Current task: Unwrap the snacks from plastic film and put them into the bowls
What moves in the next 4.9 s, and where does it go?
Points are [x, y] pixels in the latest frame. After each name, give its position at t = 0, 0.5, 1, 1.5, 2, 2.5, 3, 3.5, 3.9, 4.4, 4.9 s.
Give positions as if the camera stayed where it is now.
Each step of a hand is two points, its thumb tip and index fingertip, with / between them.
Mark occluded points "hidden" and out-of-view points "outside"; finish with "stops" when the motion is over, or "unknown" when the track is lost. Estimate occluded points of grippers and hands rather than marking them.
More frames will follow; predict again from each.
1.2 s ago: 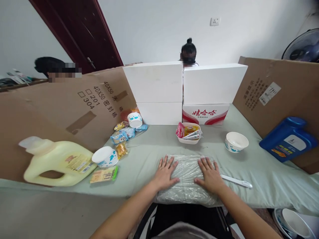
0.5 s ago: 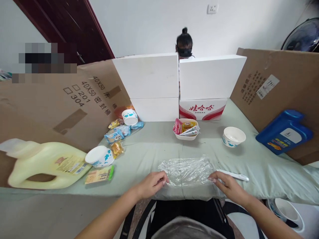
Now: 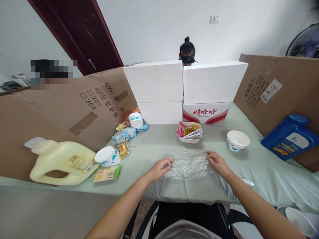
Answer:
clear plastic film sheet: [188, 167] [187, 160] [187, 160] [185, 161] [187, 162] [187, 160] [186, 159] [189, 161] [194, 175] [190, 172] [188, 170]
left hand: [170, 167]/[170, 169] [170, 152]/[169, 152] [169, 149]/[167, 147] [169, 162]/[167, 152] [163, 170]/[167, 171] [167, 155]/[168, 155] [181, 159]/[182, 153] [174, 161]/[170, 151] [207, 191]/[206, 181] [189, 166]/[190, 167] [186, 162]/[183, 154]
right hand: [207, 158]/[205, 160] [206, 155]/[206, 150] [205, 154]/[205, 149] [199, 169]/[203, 154] [209, 174]/[207, 175] [206, 157]/[206, 158] [191, 163]/[190, 155] [211, 162]/[207, 156] [208, 178]/[205, 173] [202, 181]/[193, 178] [200, 180]/[193, 175]

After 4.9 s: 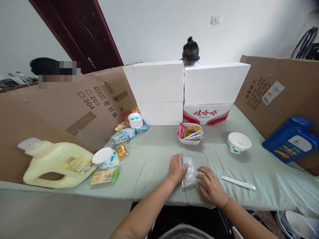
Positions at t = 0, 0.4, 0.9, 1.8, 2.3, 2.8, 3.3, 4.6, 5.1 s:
clear plastic film sheet: [188, 172] [188, 172] [187, 173] [185, 166] [184, 164] [183, 170] [182, 177] hidden hidden
clear plastic film sheet: [119, 137] [119, 137] [119, 137] [119, 137] [119, 137] [119, 137] [119, 137] [119, 137] [141, 143]
blue snack packet: [119, 137] [119, 137] [119, 137] [119, 137] [119, 137] [119, 137] [119, 137] [119, 137] [141, 143]
left hand: [186, 164]/[183, 155] [186, 163]/[188, 162] [185, 181]/[189, 179] [179, 164]/[180, 162] [178, 164]/[181, 164] [178, 163]/[180, 160] [168, 168]/[170, 163] [162, 156]/[163, 153] [123, 134]/[119, 133]
right hand: [200, 183]/[194, 178] [191, 196]/[184, 185] [192, 198]/[186, 181] [188, 161]/[189, 160] [186, 158]/[188, 158] [184, 165]/[181, 158] [188, 176]/[183, 175] unknown

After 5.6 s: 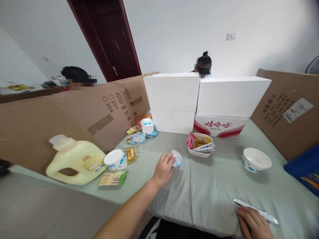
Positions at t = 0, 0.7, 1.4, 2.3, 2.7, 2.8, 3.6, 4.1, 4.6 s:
clear plastic film sheet: [175, 159] [199, 196] [196, 196] [202, 195] [203, 200] [203, 200] [199, 203] [195, 202] [202, 202]
blue snack packet: [175, 159] [199, 195] [197, 196] [202, 198] [202, 203] [201, 202] [199, 141] stops
left hand: [170, 164]/[175, 159] [197, 215]/[204, 212] [184, 205]/[190, 197] [197, 189]/[199, 187] [201, 198]/[201, 199] [203, 202]/[200, 192] [211, 167]/[212, 164] [179, 177]/[181, 167] [184, 201]/[189, 185]
right hand: [240, 218]/[238, 210] [209, 198]/[203, 194] [213, 203]/[208, 187] [220, 191]/[213, 185] [226, 203]/[220, 200] [220, 197]/[214, 190] [213, 204]/[208, 188] [212, 207]/[210, 191] [219, 186]/[222, 173]

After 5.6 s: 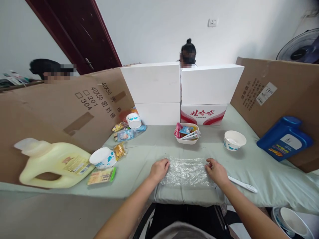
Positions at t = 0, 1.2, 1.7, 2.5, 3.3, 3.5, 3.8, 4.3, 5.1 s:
clear plastic film sheet: [187, 173] [182, 172] [189, 173] [187, 164] [191, 168] [190, 176] [191, 185] [186, 171] [187, 170]
left hand: [167, 163]/[169, 164] [174, 171]/[172, 159] [163, 186]/[169, 184] [166, 157]/[166, 155] [186, 172]/[185, 162] [205, 205]/[207, 192] [202, 212]/[206, 213] [182, 161]/[183, 160] [183, 165]/[185, 165]
right hand: [208, 165]/[206, 161] [192, 175]/[192, 161] [209, 191]/[205, 180] [208, 162]/[209, 159] [207, 182]/[205, 171] [210, 190]/[205, 181] [204, 184]/[195, 179] [198, 184]/[191, 181] [187, 200]/[180, 184]

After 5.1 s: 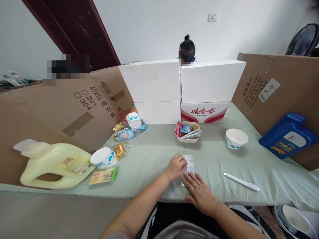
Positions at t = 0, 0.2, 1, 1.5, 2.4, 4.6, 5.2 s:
clear plastic film sheet: [188, 169] [188, 177] [185, 173] [190, 173] hidden hidden hidden
clear plastic film sheet: [125, 135] [125, 135] [125, 135] [125, 135] [125, 135] [155, 147] [182, 170]
blue snack packet: [126, 135] [126, 135] [126, 135] [126, 135] [126, 135] [156, 146] [183, 170]
left hand: [184, 164]/[186, 165] [185, 171]/[188, 170] [181, 171]/[187, 163] [184, 170]/[185, 169] [179, 167]/[183, 166] [156, 142]/[154, 141] [179, 173]/[182, 168]
right hand: [188, 200]/[181, 183] [193, 201]/[185, 190] [189, 167]/[189, 169] [195, 165]/[194, 160] [233, 143]/[228, 140] unknown

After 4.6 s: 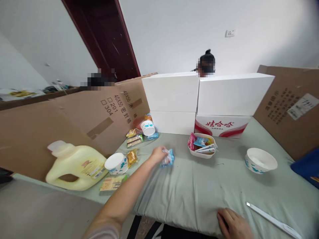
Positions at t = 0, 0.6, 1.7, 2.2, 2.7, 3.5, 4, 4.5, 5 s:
clear plastic film sheet: [167, 158] [197, 191] [200, 196] [199, 197] [200, 194] [193, 193] [196, 205] [194, 202] [200, 198]
blue snack packet: [168, 158] [198, 191] [200, 197] [196, 197] [198, 196] [196, 198] [201, 204] [198, 149] [210, 144]
white utility knife: [270, 220] [274, 221] [263, 209] stops
left hand: [168, 153]/[167, 151] [193, 193]/[197, 188] [199, 198]/[197, 196] [172, 185]/[171, 184] [195, 197]/[196, 185] [189, 231]/[191, 234] [197, 206]/[203, 192] [196, 157]/[195, 153] [210, 145]/[209, 140]

